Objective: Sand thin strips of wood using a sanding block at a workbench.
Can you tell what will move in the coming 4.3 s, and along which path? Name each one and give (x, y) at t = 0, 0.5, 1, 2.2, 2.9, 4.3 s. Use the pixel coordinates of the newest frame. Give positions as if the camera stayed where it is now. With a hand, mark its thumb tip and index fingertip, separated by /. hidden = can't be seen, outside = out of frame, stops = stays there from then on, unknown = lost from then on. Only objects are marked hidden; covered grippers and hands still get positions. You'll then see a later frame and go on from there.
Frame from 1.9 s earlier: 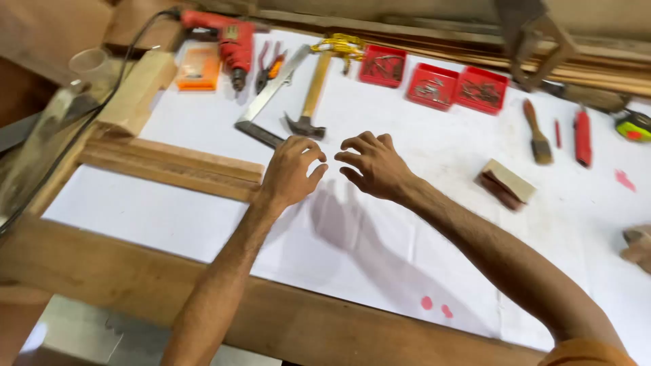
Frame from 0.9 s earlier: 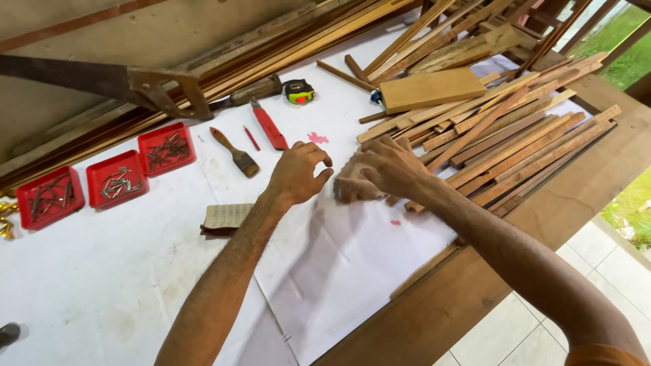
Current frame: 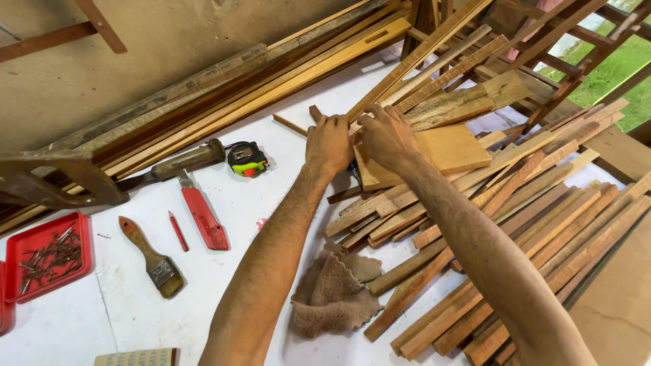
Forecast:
thin wooden strip: (417, 56) (411, 55) (421, 62) (407, 62) (401, 68) outside
left hand: (347, 143)/(343, 120) (345, 137)/(336, 122) (343, 138)/(335, 121) (348, 133)/(349, 127) (345, 145)/(345, 136) outside
right hand: (358, 144)/(359, 131) (350, 130)/(352, 112) (352, 139)/(345, 115) (360, 124)/(362, 101) (363, 141)/(358, 116) (230, 355)/(235, 343)

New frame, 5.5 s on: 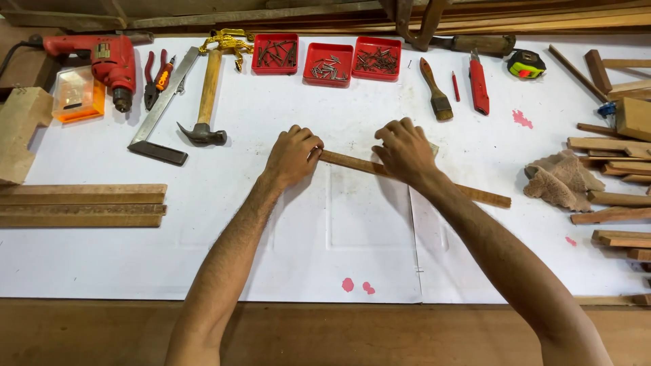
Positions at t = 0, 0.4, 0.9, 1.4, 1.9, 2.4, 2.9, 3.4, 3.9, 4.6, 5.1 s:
thin wooden strip: (409, 177) (406, 169) (396, 163) (393, 165) (392, 166) (389, 162) (391, 164) (391, 164) (388, 162) (389, 164) (395, 166)
sanding block wrapped in sandpaper: (419, 153) (399, 142) (346, 137) (330, 132) (321, 131) (312, 122) (305, 122) (312, 124) (320, 130) (302, 127) (313, 129)
left hand: (319, 152)/(319, 150) (316, 149)/(316, 141) (302, 140)/(308, 122) (304, 137)/(305, 130) (302, 139)/(303, 133) (303, 136)/(301, 130) (300, 141)/(303, 126) (298, 140)/(302, 130) (302, 136)/(303, 132) (297, 135)/(301, 130) (307, 146)/(311, 130)
right hand: (374, 152)/(379, 138) (391, 155)/(390, 137) (341, 161)/(340, 149) (331, 161)/(330, 151) (330, 157)/(322, 144) (324, 149)/(312, 137) (318, 146)/(310, 137) (324, 148)/(314, 138) (332, 154)/(325, 146) (317, 149)/(309, 140) (328, 155)/(316, 143)

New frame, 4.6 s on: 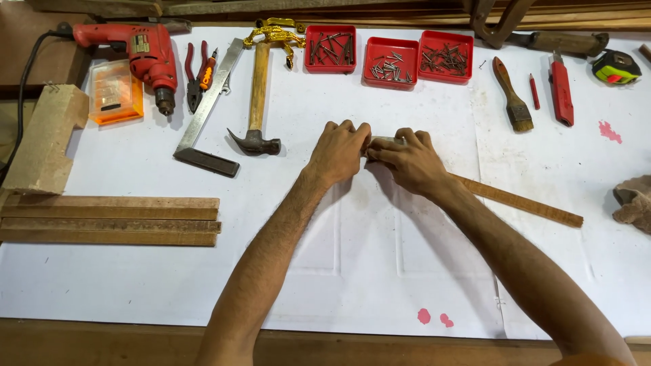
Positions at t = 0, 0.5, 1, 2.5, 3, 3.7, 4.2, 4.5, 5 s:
thin wooden strip: (468, 185) (479, 189) (446, 162) (403, 164) (434, 156) (428, 161) (430, 158) stops
sanding block wrapped in sandpaper: (387, 148) (398, 151) (441, 138) (458, 157) (496, 151) (512, 153) (531, 156) (560, 152) (562, 150)
left hand: (358, 148)/(363, 143) (370, 161)/(376, 144) (346, 165)/(347, 160) (413, 174)/(404, 168) (460, 168)/(460, 154) (467, 160)/(469, 149) (461, 167)/(458, 157) (464, 162)/(478, 145) (462, 159)/(486, 139)
right hand: (381, 165)/(371, 155) (392, 171)/(379, 158) (427, 152)/(423, 137) (434, 168)/(440, 154) (475, 162)/(477, 146) (490, 161)/(489, 147) (504, 161)/(502, 148) (541, 154)/(534, 138) (540, 152)/(536, 136)

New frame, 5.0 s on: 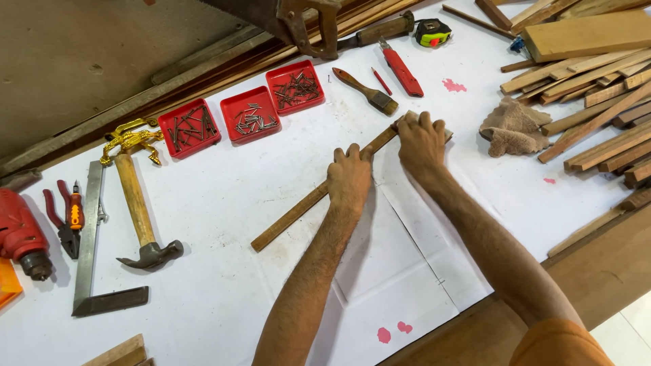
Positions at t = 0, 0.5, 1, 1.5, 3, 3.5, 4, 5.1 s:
sanding block wrapped in sandpaper: (424, 129) (413, 133) (404, 138) (406, 139) (406, 146) (410, 136) (420, 130) (420, 122)
left hand: (356, 174)/(365, 148) (357, 180)/(347, 177) (357, 177)/(356, 157) (357, 180)/(353, 165) (352, 182)/(358, 153) stops
right hand: (411, 138)/(400, 127) (397, 141)/(391, 134) (392, 148)/(382, 138) (391, 150)/(381, 142) (383, 150)/(384, 142) (391, 141)/(387, 134) (402, 134)/(398, 129) (406, 133)/(407, 130)

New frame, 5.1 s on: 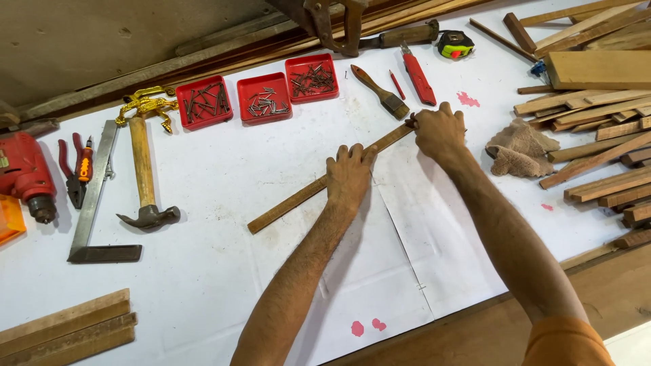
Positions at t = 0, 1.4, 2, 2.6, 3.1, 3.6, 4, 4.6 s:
sanding block wrapped in sandpaper: (435, 124) (403, 166) (394, 157) (408, 151) (401, 163) (376, 163) (371, 160) (366, 161)
left hand: (358, 173)/(371, 147) (357, 177)/(355, 175) (360, 176)/(356, 173) (354, 174)/(351, 176) (355, 173)/(354, 174) (353, 175)/(350, 177) stops
right hand: (420, 133)/(421, 130) (404, 187)/(395, 179) (389, 178)/(384, 167) (409, 170)/(401, 162) (408, 184)/(396, 177) (378, 180)/(371, 170) (371, 178)/(364, 169) (369, 181)/(358, 172)

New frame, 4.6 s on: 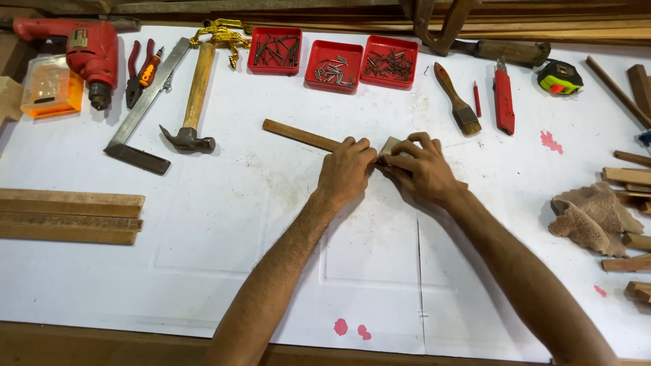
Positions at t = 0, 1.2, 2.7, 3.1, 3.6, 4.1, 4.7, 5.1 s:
thin wooden strip: (364, 156) (380, 162) (363, 160) (361, 160) (371, 157) (371, 155) (363, 147) (362, 151)
sanding block wrapped in sandpaper: (395, 154) (384, 156) (395, 161) (369, 151) (344, 140) (339, 140) (321, 128) (288, 115)
left hand: (372, 167)/(369, 164) (320, 152)/(323, 147) (351, 155)/(317, 139) (345, 153)/(313, 136) (296, 137)/(298, 128) (284, 128)/(291, 122) (280, 126)/(267, 108) (277, 127)/(265, 115)
right hand: (389, 175)/(383, 162) (380, 175)/(372, 163) (391, 182)/(383, 169) (364, 171)/(358, 156) (339, 159)/(331, 146) (335, 161)/(330, 148) (317, 149)/(314, 138) (285, 135)/(282, 126)

